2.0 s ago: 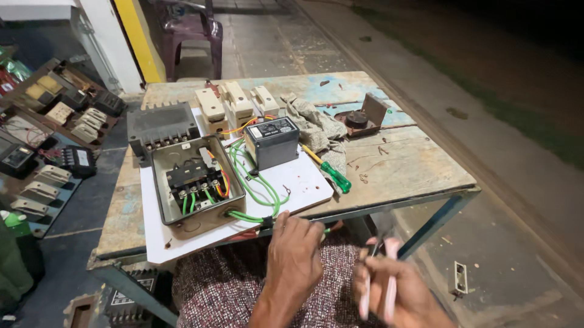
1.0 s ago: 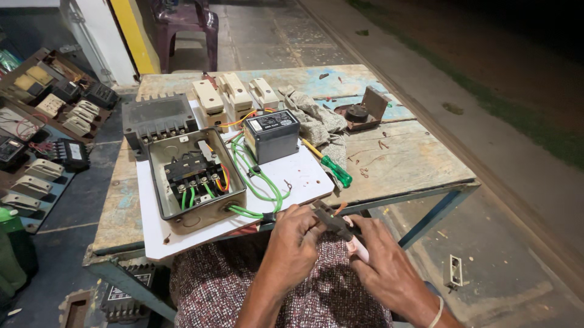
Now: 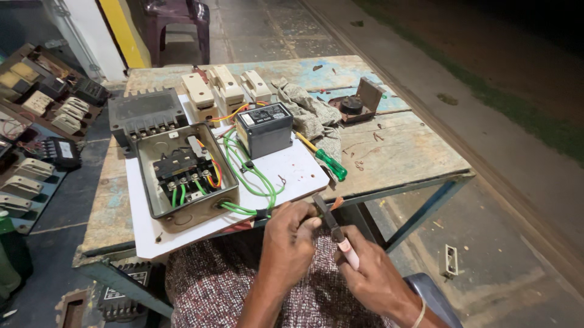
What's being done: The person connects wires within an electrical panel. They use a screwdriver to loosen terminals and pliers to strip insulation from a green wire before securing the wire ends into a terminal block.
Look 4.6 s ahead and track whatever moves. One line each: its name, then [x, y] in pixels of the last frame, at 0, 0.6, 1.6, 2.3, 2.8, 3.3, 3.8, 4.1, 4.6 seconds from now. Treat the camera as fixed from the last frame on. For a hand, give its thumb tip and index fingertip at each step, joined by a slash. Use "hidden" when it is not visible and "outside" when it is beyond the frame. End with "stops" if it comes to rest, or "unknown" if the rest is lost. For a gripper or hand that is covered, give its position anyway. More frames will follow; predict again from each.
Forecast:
pink-handled pliers: [339, 239] [337, 239] [339, 241] [375, 260] [381, 263] hidden hidden hidden [392, 150]
left hand: [313, 223]/[316, 219] [309, 225]/[309, 230] [291, 210]/[295, 226] [296, 216]/[304, 219] [294, 218]/[304, 222] [304, 208]/[316, 238] [332, 235]/[320, 206] [320, 224]/[324, 210] [317, 198]/[316, 194]
right hand: [345, 261]/[340, 245] [340, 261]/[329, 239] [315, 232]/[306, 217] [286, 265]/[308, 256] [301, 284]/[324, 273] [396, 145]/[398, 174] [358, 131]/[365, 134] [356, 134]/[362, 132] [330, 158]/[336, 155]

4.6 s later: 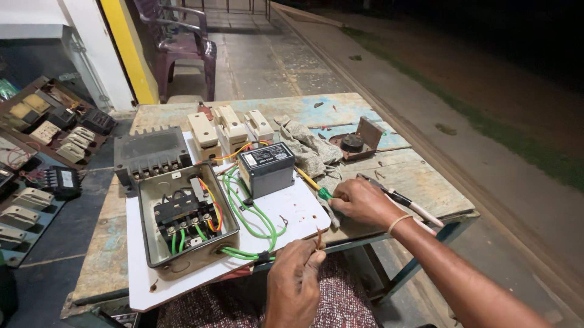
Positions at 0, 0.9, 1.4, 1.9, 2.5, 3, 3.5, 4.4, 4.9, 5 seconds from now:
green and yellow screwdriver: [323, 192] [356, 161] [331, 184] [332, 199] [341, 196] stops
grey cloth rag: [311, 151] [332, 176] [317, 166] [318, 175] stops
right hand: [333, 203]/[339, 199] [354, 177]/[358, 184] [331, 191]/[332, 177] [329, 206]/[333, 189] [330, 236]/[322, 234] [343, 243]/[338, 225] [344, 253]/[339, 251] [340, 250]/[341, 244] [345, 256]/[343, 223] [337, 254]/[340, 228]

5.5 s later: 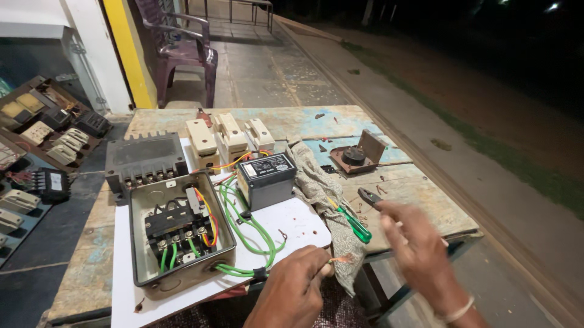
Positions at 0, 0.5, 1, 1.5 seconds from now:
pink-handled pliers: [388, 211] [401, 213] [415, 270] [396, 311]
left hand: [323, 270]/[323, 272] [326, 269]/[328, 264] [325, 271]/[326, 273] [321, 290]/[318, 297]
right hand: [377, 228]/[382, 207] [397, 220]/[400, 224] [406, 290]/[405, 274] [403, 323]/[392, 272]

